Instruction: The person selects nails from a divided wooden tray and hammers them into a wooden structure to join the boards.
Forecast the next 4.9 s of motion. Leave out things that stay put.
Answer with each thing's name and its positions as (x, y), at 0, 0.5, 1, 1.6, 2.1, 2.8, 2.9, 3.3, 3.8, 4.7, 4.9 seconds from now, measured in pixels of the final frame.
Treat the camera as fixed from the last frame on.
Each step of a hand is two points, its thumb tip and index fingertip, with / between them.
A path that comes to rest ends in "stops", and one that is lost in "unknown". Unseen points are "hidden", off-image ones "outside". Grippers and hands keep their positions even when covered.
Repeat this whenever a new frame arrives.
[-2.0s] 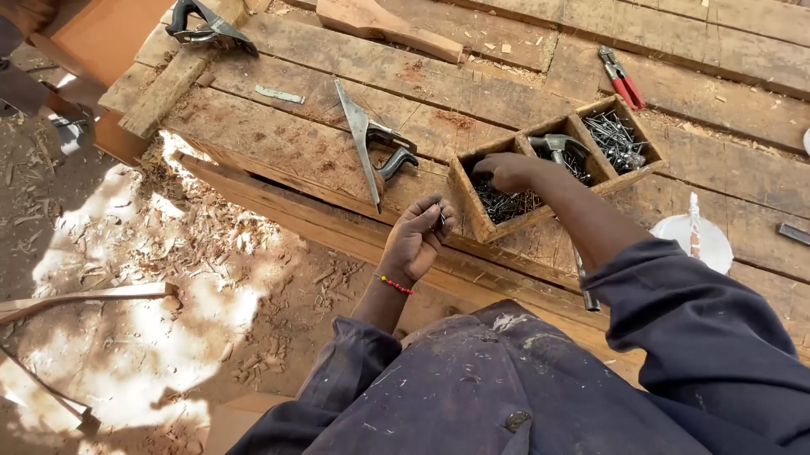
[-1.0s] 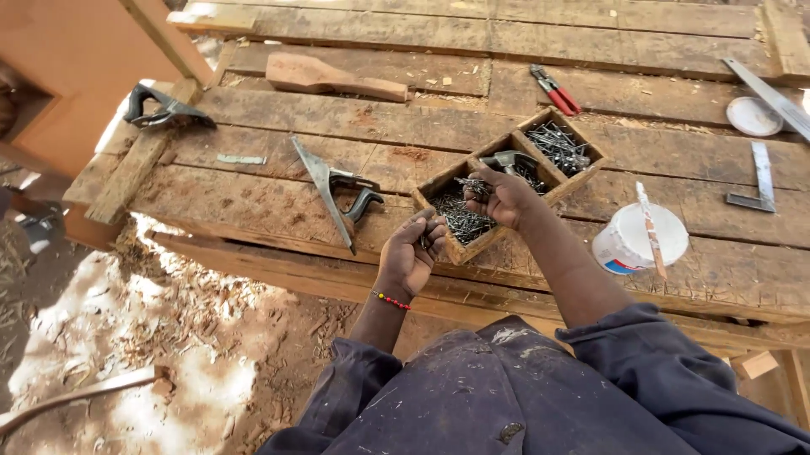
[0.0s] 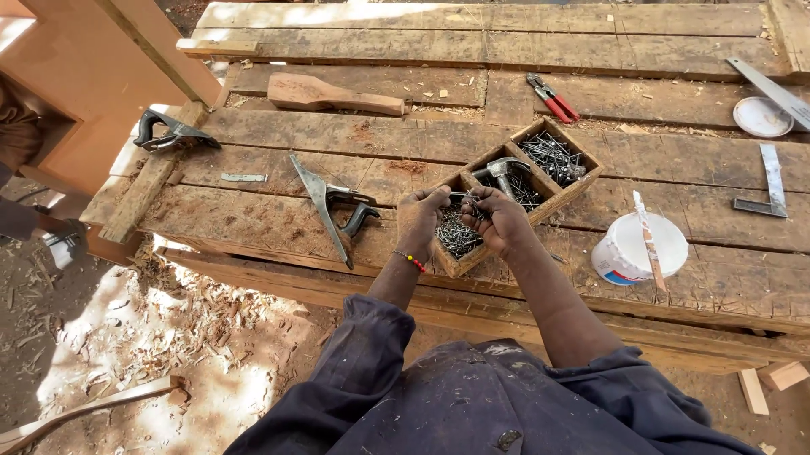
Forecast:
handful of small steel nails: (470, 203) (468, 202) (472, 209) (476, 211) (477, 201) (478, 198) (479, 199) (483, 200) (480, 204) (484, 203) (487, 205)
left hand: (449, 188)/(447, 197) (440, 183)/(433, 196) (458, 166)/(457, 183) (459, 144)/(457, 149) (411, 171)/(415, 172) (475, 200)/(473, 182) (474, 201)/(478, 190) (478, 202)/(479, 197) (452, 171)/(445, 174) (483, 203)/(489, 198) (482, 205)/(487, 200)
right hand: (478, 202)/(475, 193) (477, 194)/(472, 189) (476, 199)/(472, 194) (485, 196)/(484, 193) (492, 185)/(472, 176) (477, 202)/(474, 179) (480, 202)/(477, 180) (485, 199)/(478, 178) (495, 197)/(476, 180) (502, 190)/(486, 181) (508, 186)/(489, 181)

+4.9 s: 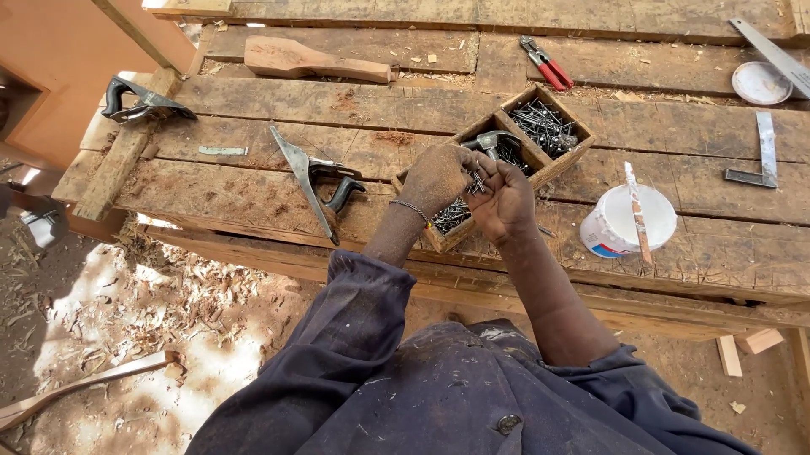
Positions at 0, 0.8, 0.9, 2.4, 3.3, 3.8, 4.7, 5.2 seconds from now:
handful of small steel nails: (476, 181) (474, 179) (473, 179) (474, 182) (436, 190) (452, 198) (449, 205) (441, 205)
left hand: (470, 181)/(476, 175) (475, 169)/(477, 162) (470, 176)/(475, 167) (471, 160)/(467, 162) (431, 174)/(431, 172) (459, 172)/(455, 180) (453, 176)/(449, 186) (437, 183)/(442, 183)
right hand: (498, 162)/(478, 156) (485, 182)/(475, 150) (479, 189)/(472, 149) (478, 190)/(481, 142) (472, 189)/(471, 129) (468, 200)/(461, 133) (464, 201)/(452, 136) (464, 202)/(453, 132)

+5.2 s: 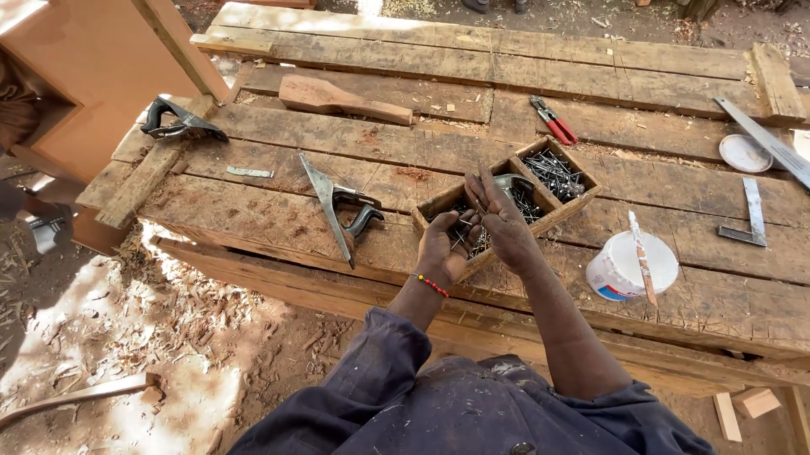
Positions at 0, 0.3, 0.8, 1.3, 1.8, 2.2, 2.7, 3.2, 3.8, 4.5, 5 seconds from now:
claw hammer with metal handle: (510, 193) (510, 193) (510, 193) (510, 193) (510, 193) (510, 193) (530, 237) (582, 151) (621, 159) (624, 192) (635, 218)
handful of small steel nails: (461, 233) (458, 237) (453, 245) (466, 252) (485, 242) (459, 244) hidden hidden hidden hidden hidden
single steel nail: hidden hidden hidden hidden hidden hidden (426, 221) (427, 227) (483, 215) stops
left hand: (459, 212)/(463, 213) (463, 221)/(461, 222) (454, 229)/(451, 231) (473, 243)/(473, 238) (496, 240)/(491, 229) (466, 225)/(468, 228) (423, 216)/(419, 221) (426, 223)/(424, 227) (478, 211)/(475, 217) stops
right hand: (487, 228)/(482, 165) (472, 223)/(455, 181) (521, 198)/(521, 180) (537, 228)/(537, 228) (496, 231)/(492, 223) (487, 233)/(487, 226) (538, 247)/(521, 235) (524, 163)/(537, 159) (593, 173)/(584, 165) (556, 209)/(554, 197) (559, 221)/(558, 206)

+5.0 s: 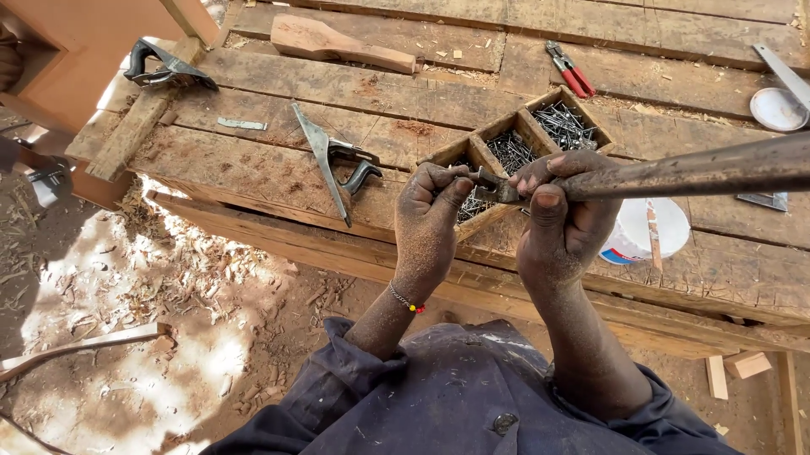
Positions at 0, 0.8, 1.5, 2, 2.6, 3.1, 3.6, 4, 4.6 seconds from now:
claw hammer with metal handle: (633, 181) (600, 171) (578, 160) (597, 143) (637, 62) (415, 139) outside outside outside
single steel nail: (473, 176) (472, 172) (467, 169) (470, 169) (473, 162) (382, 215) hidden hidden hidden
left hand: (472, 173)/(471, 178) (464, 170)/(462, 174) (459, 164)/(456, 171) (462, 164)/(460, 169) (468, 149)/(466, 157) (372, 206)/(374, 209) (280, 387)/(282, 376) outside outside
right hand: (553, 184)/(554, 167) (558, 181)/(561, 160) (547, 183)/(553, 159) (548, 179)/(554, 157) (588, 96)/(577, 97) (451, 172)/(448, 174) (374, 349)/(353, 342) outside outside

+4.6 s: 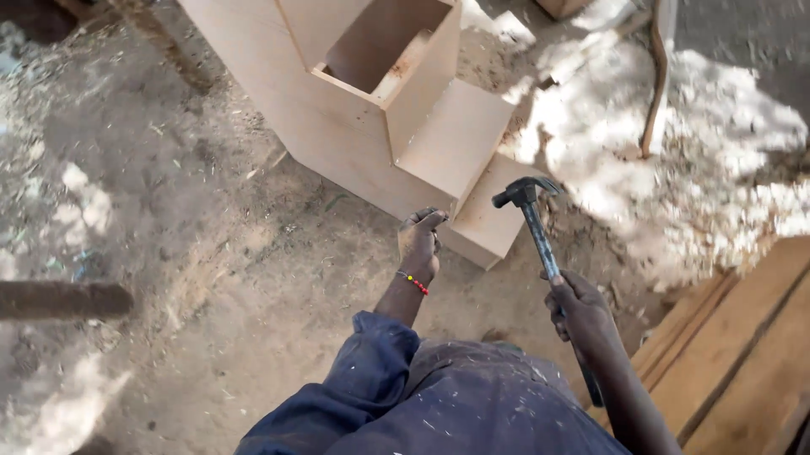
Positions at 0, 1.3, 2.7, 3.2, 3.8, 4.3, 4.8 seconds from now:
claw hammer with metal handle: (545, 255) (555, 120) (468, 136) (464, 140) (446, 140) (441, 142) (492, 110)
left hand: (444, 213)/(440, 213) (439, 170)/(437, 171) (396, 171)/(396, 173) (392, 166)/(391, 169) (395, 165)/(396, 166) (397, 166)/(398, 167) (418, 170)/(407, 181)
right hand: (558, 277)/(545, 272) (577, 126)/(567, 135) (476, 140)/(469, 144) (476, 142)/(463, 135) (461, 146)/(456, 147) (459, 148)/(448, 148) (503, 123)/(492, 104)

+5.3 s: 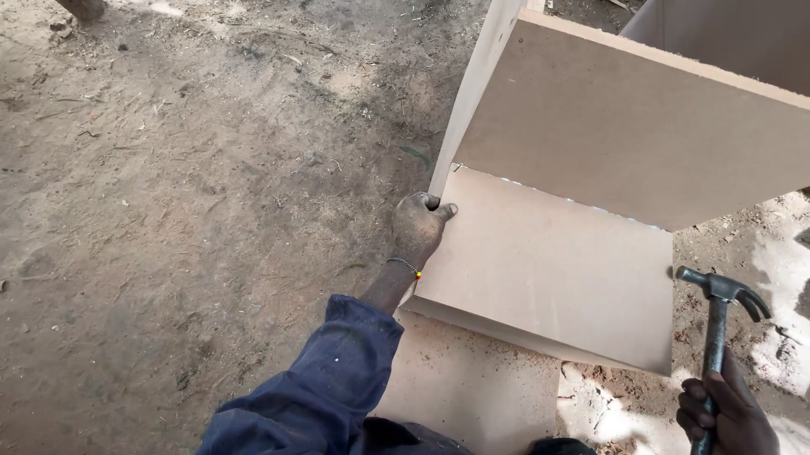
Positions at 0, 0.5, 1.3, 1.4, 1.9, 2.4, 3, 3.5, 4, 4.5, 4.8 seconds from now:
claw hammer with metal handle: (714, 360) (688, 338) (706, 356) (708, 356) (704, 359) (695, 325) (501, 207) (502, 213) (537, 199) (551, 185) (509, 202)
left hand: (456, 204)/(443, 208) (459, 164)/(451, 176) (458, 186)/(446, 177) (462, 203)/(442, 193) (457, 200)/(441, 193) (453, 171)/(452, 176) (454, 171)/(453, 171) (452, 173)/(450, 169) (451, 205)/(441, 186) stops
right hand: (705, 374)/(711, 342) (676, 358)/(705, 322) (699, 362)/(704, 347) (701, 363)/(710, 350) (700, 377)/(706, 342) (667, 367)/(710, 327) (508, 247)/(504, 227) (510, 249)/(505, 236) (537, 244)/(544, 203) (545, 227)/(562, 183) (511, 243)/(509, 239)

